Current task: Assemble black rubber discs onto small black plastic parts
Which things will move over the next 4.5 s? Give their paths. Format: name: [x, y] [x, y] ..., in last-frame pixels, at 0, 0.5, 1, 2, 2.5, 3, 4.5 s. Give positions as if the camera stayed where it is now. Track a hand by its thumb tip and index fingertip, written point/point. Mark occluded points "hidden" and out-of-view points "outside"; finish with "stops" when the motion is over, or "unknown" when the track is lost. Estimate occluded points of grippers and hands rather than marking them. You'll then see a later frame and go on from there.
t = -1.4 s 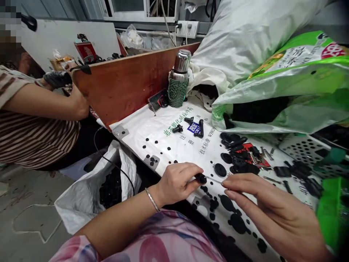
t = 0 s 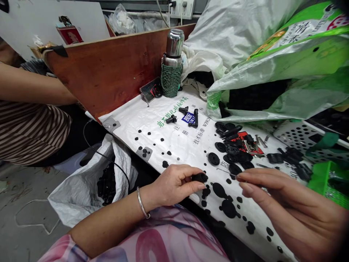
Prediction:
black plastic sleeve: [200, 178] [191, 151] [186, 134] stops
thin metal pin: [227, 173] [226, 192] [236, 195] [226, 188] hidden hidden [202, 177]
black round disc: [213, 159] [213, 159] [215, 157] [214, 182] [216, 186] [213, 191] [209, 184]
left hand: [204, 184]/[203, 175] [197, 148]/[196, 138] [222, 167]/[215, 152] [219, 189]/[217, 172] [224, 197]/[217, 179] [226, 213]/[224, 185] [201, 176]/[201, 168]
right hand: [244, 185]/[240, 180] [237, 200]/[234, 197] [249, 204]/[243, 200] [234, 195]/[231, 193] [226, 190]/[223, 191] [222, 189]/[218, 191] [218, 187]/[216, 182]

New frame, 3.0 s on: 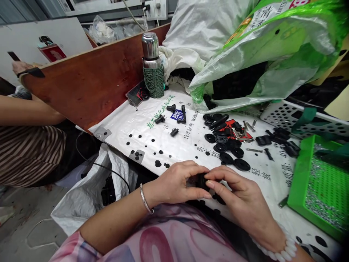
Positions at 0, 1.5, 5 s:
black plastic sleeve: [174, 132] [174, 132] [171, 171]
black round disc: [202, 182] [197, 176] [184, 167]
left hand: [213, 200]/[211, 174] [188, 169]/[189, 162] [180, 171]/[184, 164]
right hand: [209, 179]/[206, 181] [206, 177]/[203, 173] [194, 180]/[190, 162]

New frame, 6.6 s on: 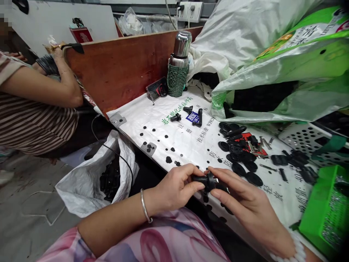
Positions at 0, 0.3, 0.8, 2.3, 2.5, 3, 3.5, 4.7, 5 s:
black plastic sleeve: [200, 180] [205, 181] [197, 179] [200, 169] [202, 172] [198, 177] [204, 168] hidden hidden
black round disc: [210, 182] [212, 179] [207, 181] [214, 170] [213, 175] [209, 183] [212, 166] [211, 174] [209, 177]
left hand: [204, 185]/[203, 179] [204, 187]/[209, 179] [202, 182]/[200, 178] [205, 177]/[204, 166] [206, 172]/[202, 173] [203, 180]/[205, 180] [211, 171]/[208, 168] [216, 189]/[233, 156] [212, 187]/[230, 168]
right hand: [215, 189]/[209, 170] [214, 183]/[206, 168] [213, 187]/[205, 168] [217, 171]/[214, 165] [218, 176]/[214, 171] [215, 183]/[212, 181] [217, 169]/[210, 160] [208, 181]/[205, 170] [206, 184]/[202, 175]

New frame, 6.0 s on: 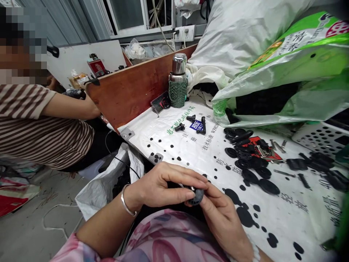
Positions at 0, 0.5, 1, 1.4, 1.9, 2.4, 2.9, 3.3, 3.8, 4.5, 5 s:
thin metal pin: hidden hidden hidden hidden hidden [189, 181] [187, 177] [194, 167] [204, 173] [224, 187] [226, 189]
black round disc: [196, 195] [183, 185] [183, 180] [179, 177] [179, 187] [191, 183] [188, 178] [195, 168] [199, 170] [217, 186] [219, 190]
left hand: [194, 197]/[212, 188] [180, 181]/[191, 174] [179, 176]/[187, 171] [175, 178]/[183, 168] [179, 191]/[185, 176] [194, 202]/[191, 163] [194, 188]/[195, 179] [197, 173]/[200, 169] [194, 176]/[200, 162] [208, 186]/[211, 181] [210, 184]/[208, 184]
right hand: [198, 194]/[191, 183] [188, 192]/[186, 181] [191, 189]/[187, 179] [188, 184]/[185, 176] [190, 192]/[187, 184] [194, 191]/[193, 183] [194, 189]/[191, 181] [204, 175]/[201, 169] [203, 173]/[204, 170] [227, 190]/[221, 186] [224, 202]/[219, 178]

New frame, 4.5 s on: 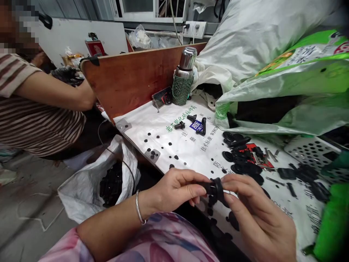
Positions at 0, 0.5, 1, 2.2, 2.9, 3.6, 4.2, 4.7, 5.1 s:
black plastic sleeve: hidden [211, 195] [211, 197] [213, 196] [215, 204] [216, 205] [214, 197] [211, 188] [207, 187]
thin metal pin: [226, 191] [228, 194] [229, 197] [230, 196] [241, 211] [235, 207] [230, 199] [233, 202] [235, 204]
black round disc: [219, 190] [220, 194] [223, 199] [223, 197] [232, 210] [228, 208] [224, 200] [224, 192] [221, 192]
left hand: [211, 189]/[211, 184] [214, 188]/[208, 187] [215, 187]/[209, 193] [214, 190]/[211, 191] [219, 192]/[216, 199] [224, 199]/[215, 199] [216, 195]/[212, 195] [217, 197]/[217, 182] [209, 188]/[209, 186]
right hand: [228, 195]/[224, 191] [223, 207]/[222, 182] [226, 211]/[224, 186] [231, 200]/[227, 196] [245, 221]/[233, 209] [232, 211]/[231, 210] [229, 202]/[224, 201] [227, 192]/[225, 193] [227, 195]/[224, 195]

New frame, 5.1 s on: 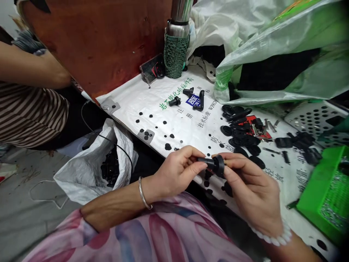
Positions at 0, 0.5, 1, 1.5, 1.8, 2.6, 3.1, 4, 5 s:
black plastic sleeve: [205, 162] [210, 167] [212, 173] [212, 156] [213, 160] hidden hidden hidden hidden
thin metal pin: [235, 176] [238, 178] [235, 175] [233, 165] [232, 160] [215, 168] [205, 169] [201, 170] [198, 176]
black round disc: [219, 166] [225, 168] [228, 176] [221, 153] [226, 163] [214, 168] [204, 171] [203, 174] [201, 181]
left hand: [207, 163]/[206, 161] [217, 167]/[208, 163] [216, 178]/[210, 171] [219, 160]/[211, 154] [219, 166]/[208, 156] [220, 179]/[240, 154] [209, 180]/[229, 160] [207, 181]/[224, 161] [207, 185]/[222, 169]
right hand: [225, 168]/[222, 169] [232, 180]/[228, 163] [226, 183]/[225, 162] [226, 168]/[231, 147] [214, 166]/[213, 155] [211, 171]/[204, 157] [205, 176]/[193, 175] [208, 183]/[213, 169] [205, 180]/[196, 169]

